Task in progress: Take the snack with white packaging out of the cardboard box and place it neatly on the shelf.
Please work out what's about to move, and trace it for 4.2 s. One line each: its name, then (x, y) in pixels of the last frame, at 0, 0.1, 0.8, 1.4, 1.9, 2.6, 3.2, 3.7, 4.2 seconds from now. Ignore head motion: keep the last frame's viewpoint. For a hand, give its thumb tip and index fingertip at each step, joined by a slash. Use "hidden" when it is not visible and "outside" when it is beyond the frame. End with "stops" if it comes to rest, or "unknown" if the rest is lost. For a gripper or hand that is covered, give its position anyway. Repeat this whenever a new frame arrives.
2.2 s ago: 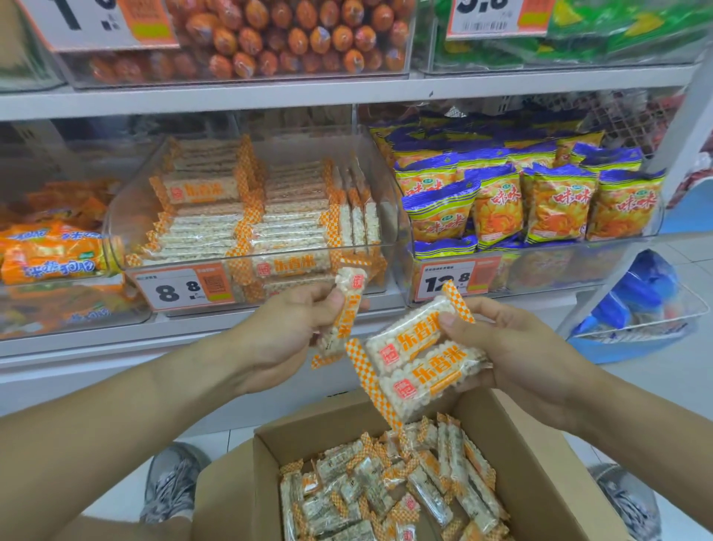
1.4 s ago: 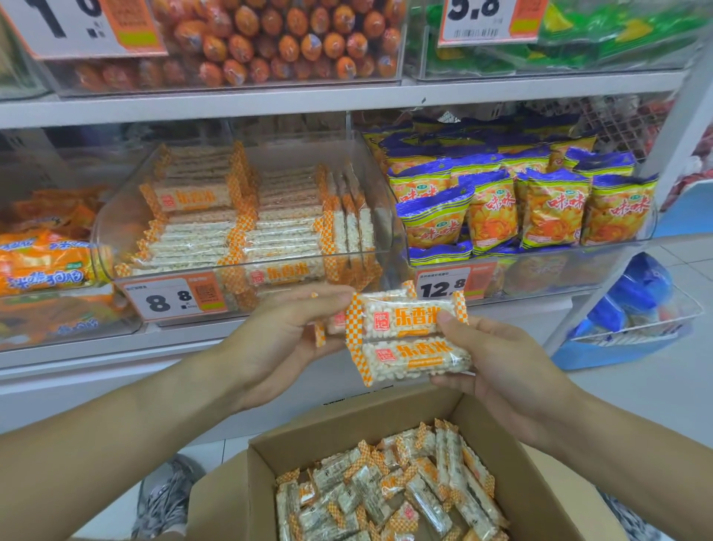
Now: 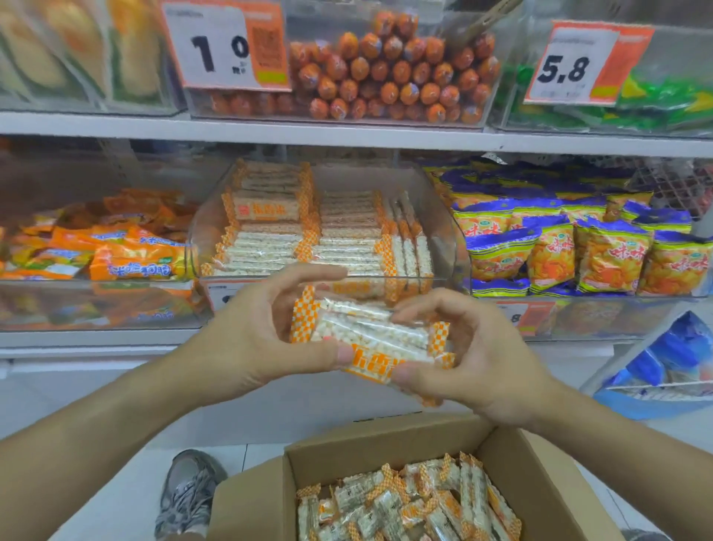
bunch of white and orange snack bars: (371, 338) (335, 299) (245, 227) (237, 227) (237, 224) (248, 226) stops
left hand: (359, 357)/(354, 275) (315, 322)/(298, 245) (223, 285)/(198, 230) (224, 275)/(203, 235) (224, 270)/(208, 232) (240, 259)/(242, 250) (385, 508)/(380, 485) (401, 520)/(392, 499) (434, 524)/(440, 507)
right hand: (392, 373)/(397, 322) (353, 337)/(362, 292) (256, 233)/(264, 206) (248, 220)/(255, 211) (249, 218)/(254, 208) (309, 295)/(298, 291) (463, 511)/(462, 485) (439, 512)/(461, 490) (427, 474)/(442, 472)

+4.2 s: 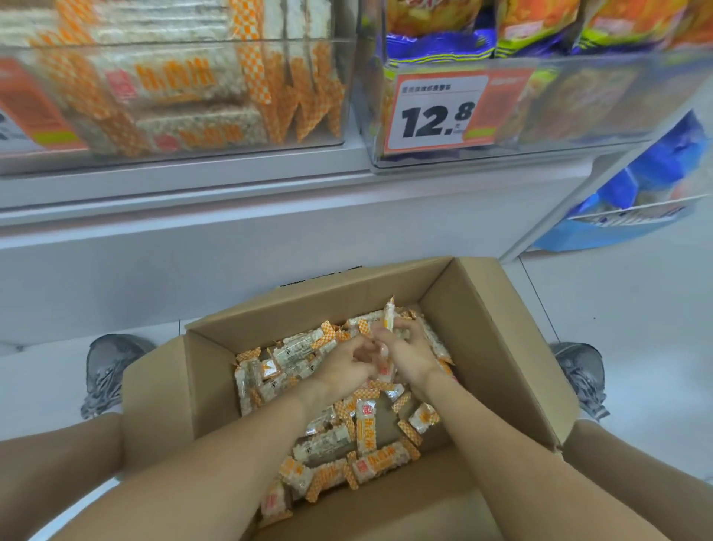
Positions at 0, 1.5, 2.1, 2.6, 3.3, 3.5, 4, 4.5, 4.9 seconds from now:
bunch of white and orange snack bars: (379, 340) (287, 233) (221, 283) (7, 247) outside outside outside outside outside
left hand: (375, 373)/(382, 357) (218, 65)/(239, 127) (267, 262)/(291, 195) (53, 266)/(44, 96) outside outside outside (208, 238)/(219, 223) (326, 368)/(305, 334)
right hand: (370, 329)/(388, 324) (337, 205)/(344, 164) (261, 249)/(315, 221) (29, 264)/outside outside outside outside (231, 170)/(221, 166) (389, 366)/(397, 335)

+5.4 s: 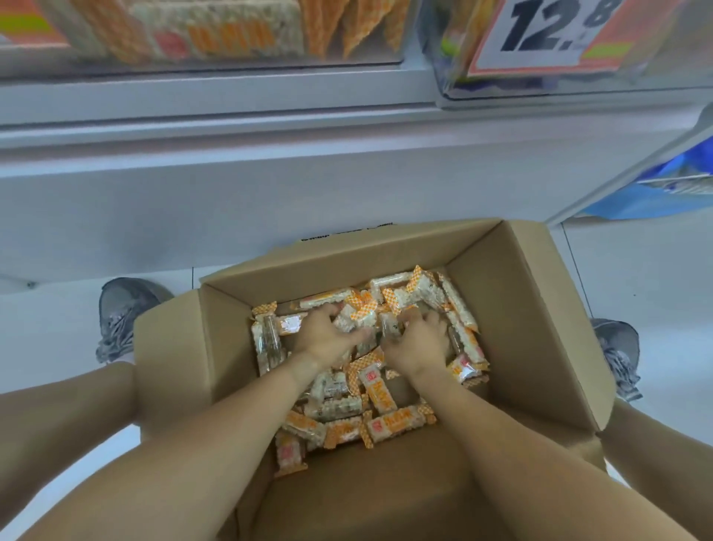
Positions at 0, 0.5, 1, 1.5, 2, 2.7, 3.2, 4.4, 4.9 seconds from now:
bunch of white and orange snack bars: (373, 326) (326, 302) (275, 158) (282, 79) (224, 78) hidden outside outside outside
left hand: (369, 325)/(338, 307) (355, 264)/(370, 277) (219, 232)/(168, 182) (142, 120)/(216, 103) outside/(256, 118) unknown
right hand: (387, 337)/(401, 323) (331, 285)/(323, 276) (459, 96)/(374, 149) (430, 179)/(396, 72) (337, 100)/(369, 29) unknown

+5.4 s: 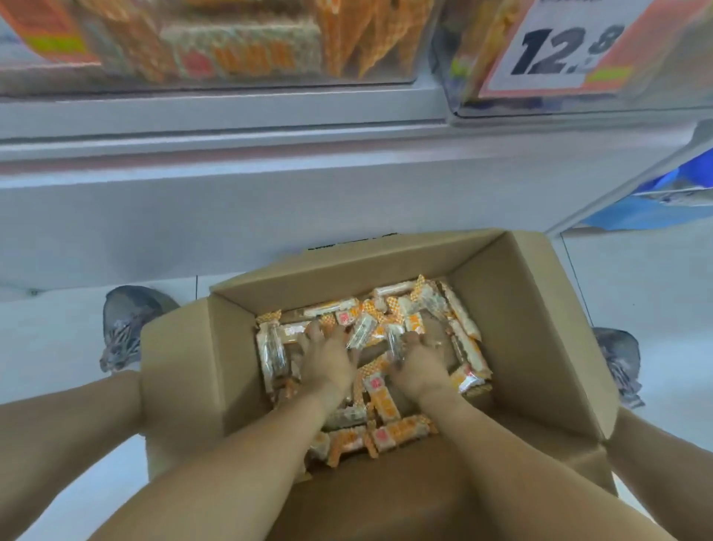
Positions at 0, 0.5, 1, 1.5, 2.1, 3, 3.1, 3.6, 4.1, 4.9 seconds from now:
bunch of white and orange snack bars: hidden (359, 343) (368, 352) (396, 292) (416, 222) (389, 227) (373, 218) (348, 193) (345, 261) (350, 238)
left hand: (359, 348)/(346, 332) (352, 353)/(343, 347) (332, 364)/(331, 347) (320, 229)/(315, 217) (332, 43)/(342, 132) (362, 255)/(383, 192) (351, 247)/(368, 187) (316, 231)/(328, 185) (298, 273)/(298, 221) (373, 262)/(369, 199)
right hand: (391, 364)/(405, 337) (357, 344)/(366, 341) (369, 339)/(368, 333) (416, 307)/(389, 291) (474, 221)/(427, 201) (446, 234)/(383, 169) (450, 218)/(392, 171) (488, 141)/(463, 114) (477, 255)/(469, 174) (403, 161)/(464, 40)

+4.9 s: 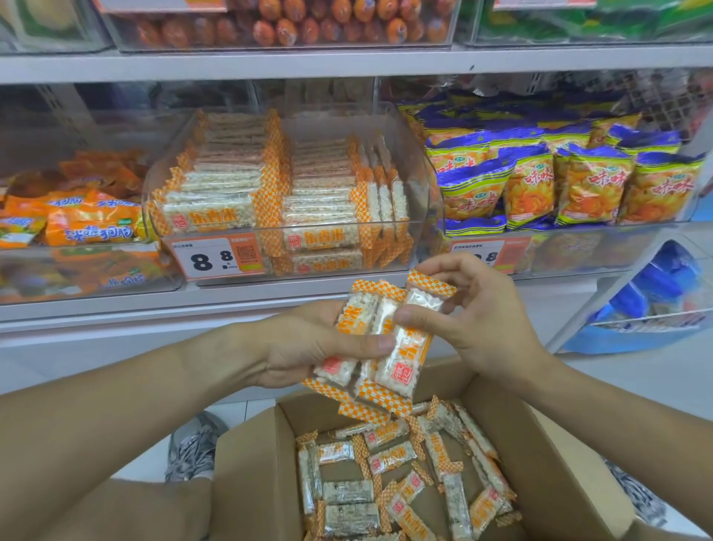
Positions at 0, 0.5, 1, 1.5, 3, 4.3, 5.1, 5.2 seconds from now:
bunch of white and orange snack bars: (381, 344) (404, 348) (401, 344) (377, 350) (310, 137) (321, 132) (312, 134) (312, 134)
left hand: (392, 352)/(388, 327) (377, 335)/(387, 327) (419, 355)/(421, 342) (386, 391)/(384, 331) (263, 246)/(258, 189) (269, 238)/(262, 194) (267, 237)/(261, 185) (262, 231)/(255, 181)
right hand: (399, 313)/(418, 271) (426, 310)/(425, 290) (412, 295)/(411, 276) (407, 347)/(386, 319) (307, 137)/(315, 112) (327, 132)/(335, 101) (331, 155)/(320, 142) (312, 181)/(299, 169)

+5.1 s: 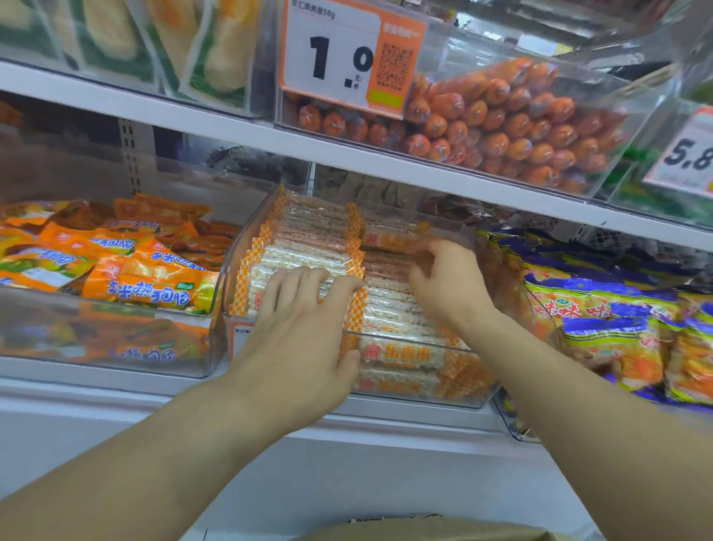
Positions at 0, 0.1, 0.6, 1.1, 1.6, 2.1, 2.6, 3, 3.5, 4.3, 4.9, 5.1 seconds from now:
bunch of white and orange snack bars: hidden hidden hidden hidden outside outside outside outside (581, 540) (564, 528) outside outside
left hand: (361, 351)/(359, 285) (361, 344)/(357, 280) (421, 530)/outside outside outside outside (449, 533)/outside (515, 516)/(492, 534) (487, 447)/(490, 457) (524, 475)/(489, 463) outside outside
right hand: (418, 264)/(407, 248) (414, 292)/(402, 277) outside outside outside outside outside outside/(596, 502) outside/(585, 509) (636, 497)/(616, 490) outside/(620, 497) (602, 536)/(608, 497)

